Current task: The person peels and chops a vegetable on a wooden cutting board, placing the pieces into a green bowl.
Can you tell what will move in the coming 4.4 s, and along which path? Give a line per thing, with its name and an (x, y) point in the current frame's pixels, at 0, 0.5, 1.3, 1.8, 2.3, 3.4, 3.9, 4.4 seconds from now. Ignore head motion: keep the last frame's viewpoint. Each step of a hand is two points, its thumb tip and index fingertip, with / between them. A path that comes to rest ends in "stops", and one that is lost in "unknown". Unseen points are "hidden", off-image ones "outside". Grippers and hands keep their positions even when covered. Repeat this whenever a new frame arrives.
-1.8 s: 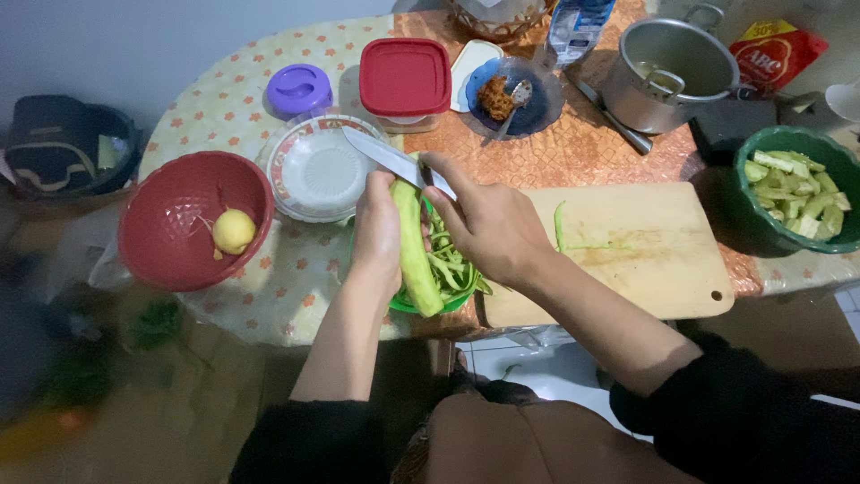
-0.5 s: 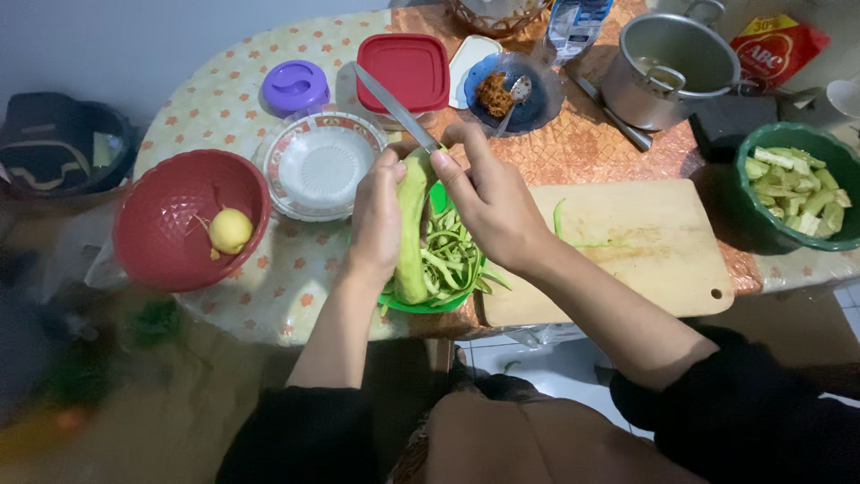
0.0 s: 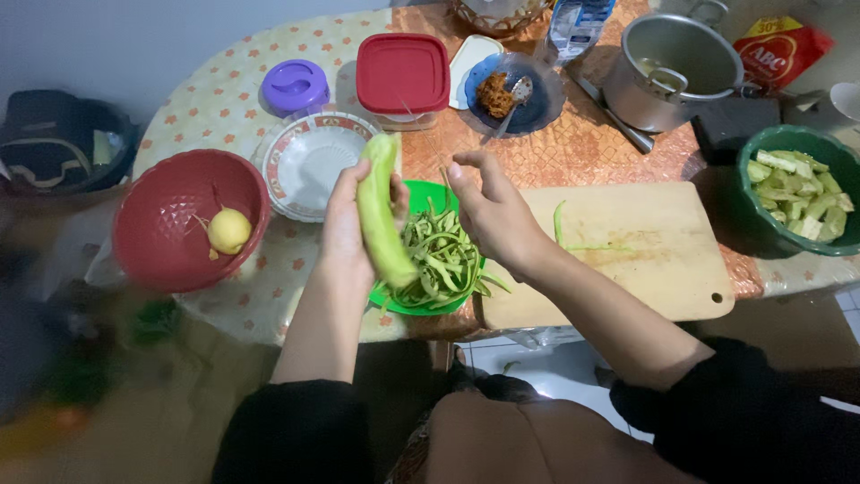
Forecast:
long pale green gourd: (378, 211) (365, 172) (384, 168) (393, 173) (387, 164) (412, 181) (412, 187) (401, 195)
small steel kitchen knife: (445, 179) (384, 236) (390, 218) (384, 208) (393, 207) (394, 191) (392, 186) (375, 199)
left hand: (361, 162)/(386, 163) (333, 144)/(379, 161) (360, 134)/(399, 157) (370, 137)/(405, 154) (359, 121)/(404, 152) (388, 144)/(420, 150) (393, 148)/(423, 153) (379, 122)/(422, 131)
right hand: (453, 172)/(452, 168) (422, 254)/(401, 210) (426, 240)/(409, 205) (425, 232)/(414, 205) (438, 234)/(413, 192) (437, 217)/(422, 181) (434, 212)/(427, 189) (423, 223)/(410, 195)

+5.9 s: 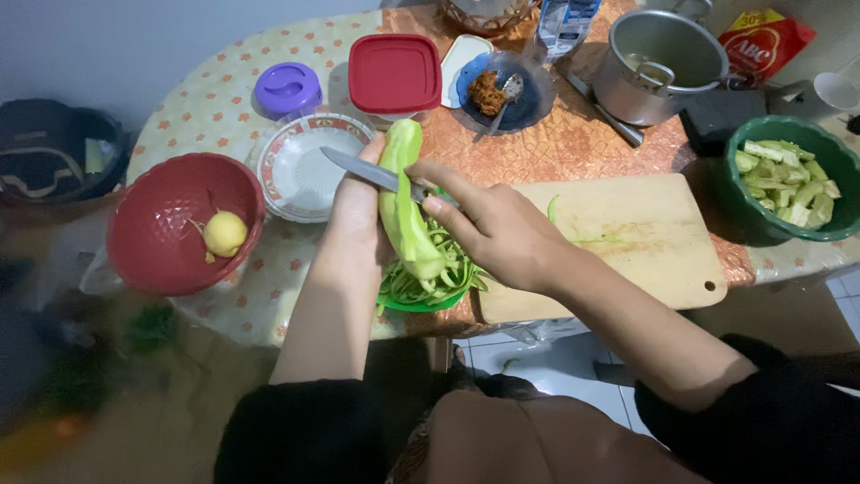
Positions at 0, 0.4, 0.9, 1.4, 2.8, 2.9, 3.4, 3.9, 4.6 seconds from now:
long pale green gourd: (399, 200) (401, 203) (407, 212) (413, 220) (424, 230) (425, 229) (432, 240) (383, 240) (357, 238)
small steel kitchen knife: (384, 179) (386, 175) (385, 171) (390, 178) (407, 174) (407, 173) (412, 158) (430, 129) (437, 195)
left hand: (377, 136)/(407, 146) (372, 141)/(402, 144) (377, 149)/(407, 154) (381, 160)/(411, 163) (402, 178)/(428, 180) (404, 174)/(428, 179) (414, 170)/(442, 179) (367, 180)/(399, 194) (324, 200)/(330, 202)
right hand: (431, 206)/(418, 170) (429, 204)/(413, 161) (430, 202)/(416, 158) (433, 207)/(416, 164) (441, 205)/(432, 167) (444, 205)/(432, 165) (442, 188)/(443, 161) (449, 163)/(462, 159) (458, 224)/(461, 201)

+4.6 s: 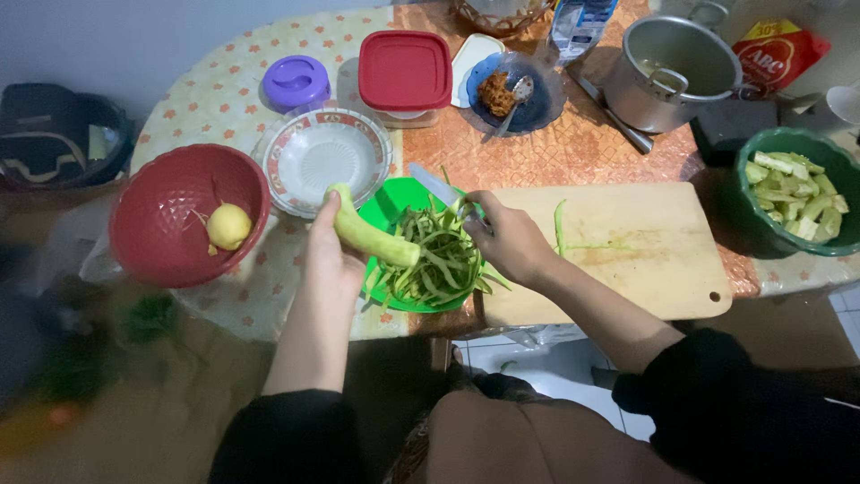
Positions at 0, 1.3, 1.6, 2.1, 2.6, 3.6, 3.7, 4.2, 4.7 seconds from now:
long pale green gourd: (364, 235) (379, 190) (375, 163) (374, 156) (397, 156) (390, 168) (392, 171) (393, 173) (409, 182)
small steel kitchen knife: (446, 194) (451, 177) (398, 233) (398, 229) (393, 220) (387, 205) (390, 207) (389, 203) (393, 194)
left hand: (331, 197)/(337, 199) (347, 151)/(389, 160) (340, 118)/(382, 139) (342, 107)/(377, 127) (375, 109)/(414, 146) (351, 119)/(396, 139) (353, 121)/(400, 146) (360, 121)/(412, 158) (382, 132)/(422, 153)
right hand: (467, 224)/(470, 201) (467, 205)/(466, 173) (435, 248)/(417, 217) (436, 249)/(413, 206) (429, 239)/(415, 207) (431, 231)/(416, 193) (433, 230)/(418, 193) (436, 225)/(415, 190) (436, 215)/(424, 188)

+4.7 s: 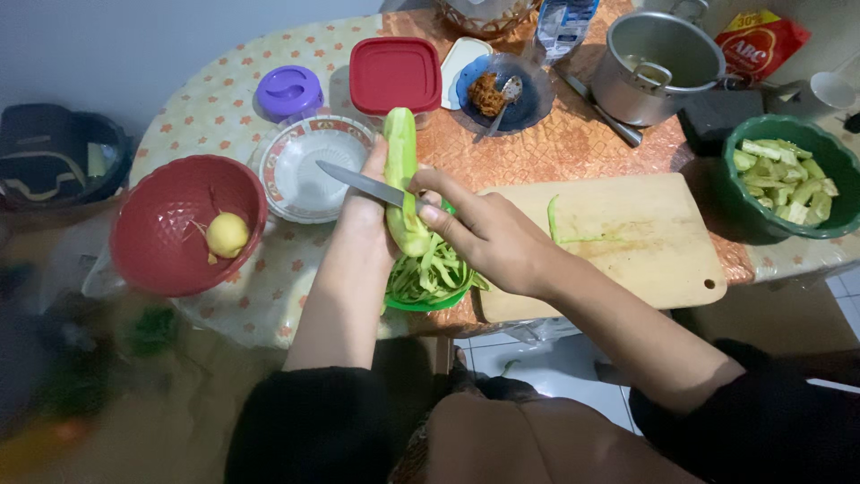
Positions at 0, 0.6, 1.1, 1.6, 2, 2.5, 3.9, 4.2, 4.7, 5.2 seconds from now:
long pale green gourd: (400, 183) (408, 189) (405, 201) (402, 204) (415, 209) (417, 216) (417, 234) (414, 239) (387, 224) (373, 206)
small steel kitchen knife: (383, 192) (386, 180) (386, 181) (387, 190) (398, 180) (401, 177) (413, 155) (413, 145) (440, 142) (427, 163)
left hand: (373, 134)/(413, 154) (387, 146)/(417, 156) (388, 149)/(420, 164) (378, 140)/(415, 156) (387, 156)/(426, 164) (401, 169)/(430, 176) (419, 165)/(444, 200) (420, 169)/(444, 207) (382, 176)/(410, 201) (354, 172)/(381, 176)
right hand: (425, 211)/(413, 187) (428, 202)/(420, 177) (427, 203)/(417, 177) (429, 212)/(421, 178) (436, 205)/(428, 174) (439, 204)/(431, 171) (447, 182)/(444, 154) (445, 174)/(448, 154) (459, 169)/(467, 165) (453, 191)/(462, 165)

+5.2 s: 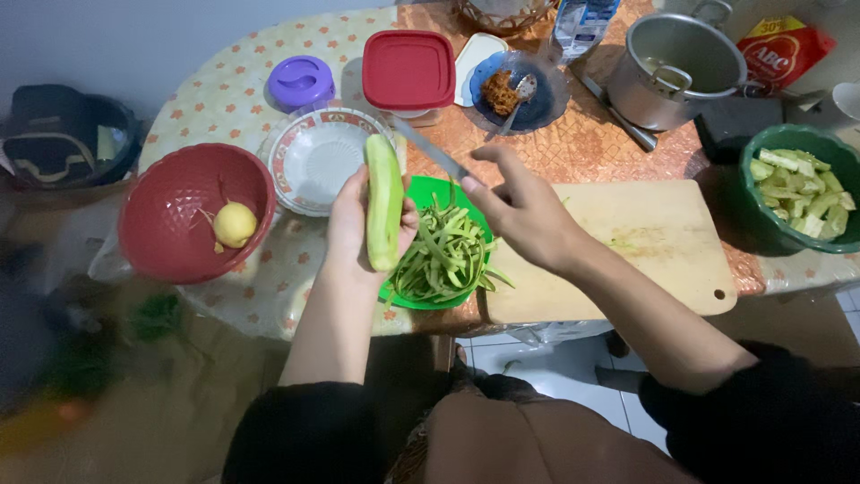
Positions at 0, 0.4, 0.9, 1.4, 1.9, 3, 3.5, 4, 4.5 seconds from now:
long pale green gourd: (384, 202) (380, 153) (373, 141) (385, 145) (399, 154) (421, 178) (427, 183) (397, 189) (400, 176)
small steel kitchen knife: (442, 160) (390, 213) (386, 215) (385, 205) (387, 194) (401, 177) (451, 146) (425, 172) (398, 205)
left hand: (366, 166)/(393, 172) (346, 124)/(391, 135) (328, 107)/(389, 134) (343, 109)/(395, 119) (366, 117)/(419, 143) (395, 141)/(429, 152) (408, 145)/(446, 172) (380, 159)/(407, 169) (361, 135)/(402, 153)
right hand: (468, 189)/(477, 163) (437, 237)/(414, 196) (432, 239)/(409, 196) (433, 229)/(416, 191) (435, 222)/(422, 174) (446, 204)/(439, 171) (474, 168)/(463, 161) (454, 198)/(451, 170) (434, 224)/(420, 179)

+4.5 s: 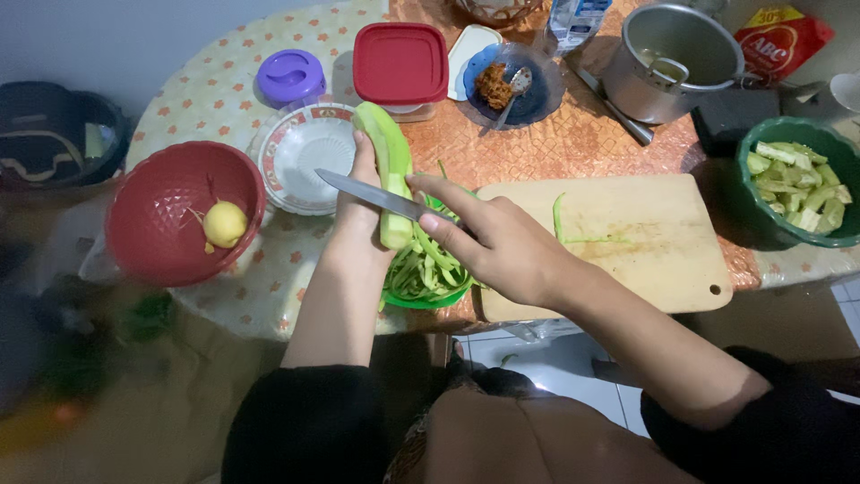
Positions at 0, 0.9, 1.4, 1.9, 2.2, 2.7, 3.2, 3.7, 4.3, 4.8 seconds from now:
long pale green gourd: (394, 172) (411, 179) (422, 179) (430, 186) (428, 195) (411, 191) (419, 224) (407, 195) (386, 193) (404, 180)
small steel kitchen knife: (390, 202) (396, 175) (406, 162) (416, 149) (419, 150) (421, 157) (432, 137) (454, 144) (472, 130) (406, 193)
left hand: (353, 131)/(395, 148) (371, 141)/(417, 146) (394, 146)/(433, 152) (411, 149)/(444, 162) (419, 160)/(445, 165) (404, 146)/(434, 164) (424, 160)/(460, 174) (390, 143)/(407, 147) (363, 145)/(354, 136) (376, 132)/(397, 122)
right hand: (427, 221)/(412, 176) (437, 203)/(430, 171) (442, 187)/(438, 154) (448, 174)/(449, 144) (457, 176)/(456, 150) (462, 188)/(442, 132) (464, 165)/(459, 126) (479, 168)/(487, 128) (489, 158)/(503, 127) (441, 215)/(424, 166)

